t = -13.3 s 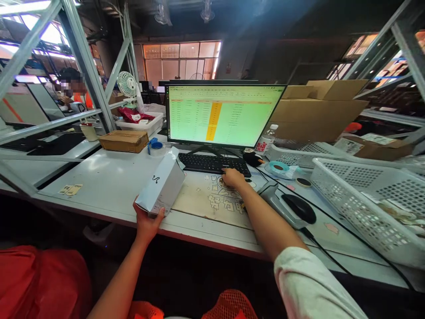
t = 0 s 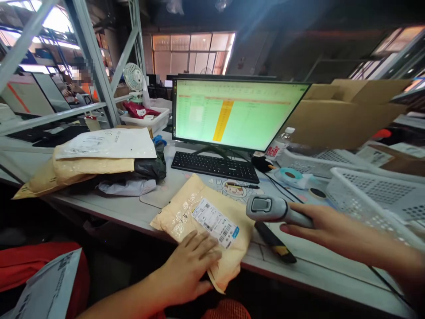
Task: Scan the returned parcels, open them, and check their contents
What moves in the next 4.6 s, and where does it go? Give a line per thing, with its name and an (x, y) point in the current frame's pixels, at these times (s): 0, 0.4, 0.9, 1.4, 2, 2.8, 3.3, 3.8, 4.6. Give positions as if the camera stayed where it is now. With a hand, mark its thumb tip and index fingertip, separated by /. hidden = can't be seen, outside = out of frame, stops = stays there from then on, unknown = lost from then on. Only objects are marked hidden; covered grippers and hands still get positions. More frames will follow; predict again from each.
yellow 'beauty' mailer bag: (205, 229) (207, 227) (206, 227) (205, 227) (189, 188) (194, 209) (189, 215) (182, 199) (184, 270)
grey barcode scanner: (274, 210) (287, 208) (290, 214) stops
black and yellow utility knife: (275, 243) (275, 243) (275, 243) (275, 243) (267, 217) (213, 198) (253, 221) (269, 228) (269, 228)
left hand: (211, 283)/(221, 250) (190, 258)/(205, 228) (189, 255)/(205, 227) (182, 238)/(194, 223) (158, 173)/(157, 178) (176, 201)/(175, 206) (186, 202)/(185, 203) (164, 177)/(167, 182) (172, 207)/(157, 207)
right hand: (277, 216)/(280, 211) (286, 211)/(296, 205) (236, 178)/(238, 174) (243, 178)/(239, 173) (259, 219)/(254, 203) (222, 199)/(213, 188) (238, 219)/(235, 208) (162, 219)/(169, 202) (205, 282)/(202, 274)

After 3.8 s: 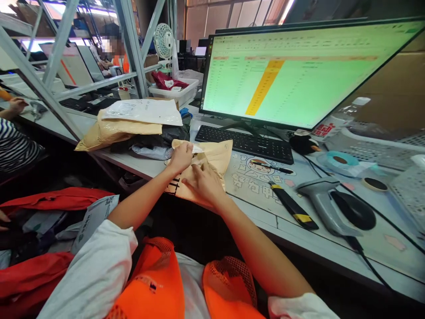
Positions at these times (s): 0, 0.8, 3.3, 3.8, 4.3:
yellow 'beauty' mailer bag: (203, 168) (200, 219) (193, 173) stops
grey barcode scanner: (325, 202) (325, 202) (325, 202) (319, 192) hidden
white inner packet: hidden (212, 199) (223, 163) (218, 179) (223, 171)
left hand: (189, 145)/(191, 150) (195, 169)/(181, 169) (217, 198)/(235, 185) (235, 239)/(244, 214) (240, 238)/(245, 215)
right hand: (184, 179)/(192, 168) (218, 226)/(216, 221) unknown

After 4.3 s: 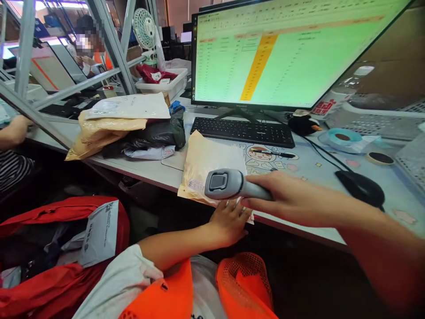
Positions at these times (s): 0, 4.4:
left hand: (247, 231)/(251, 208) (227, 267)/(233, 257)

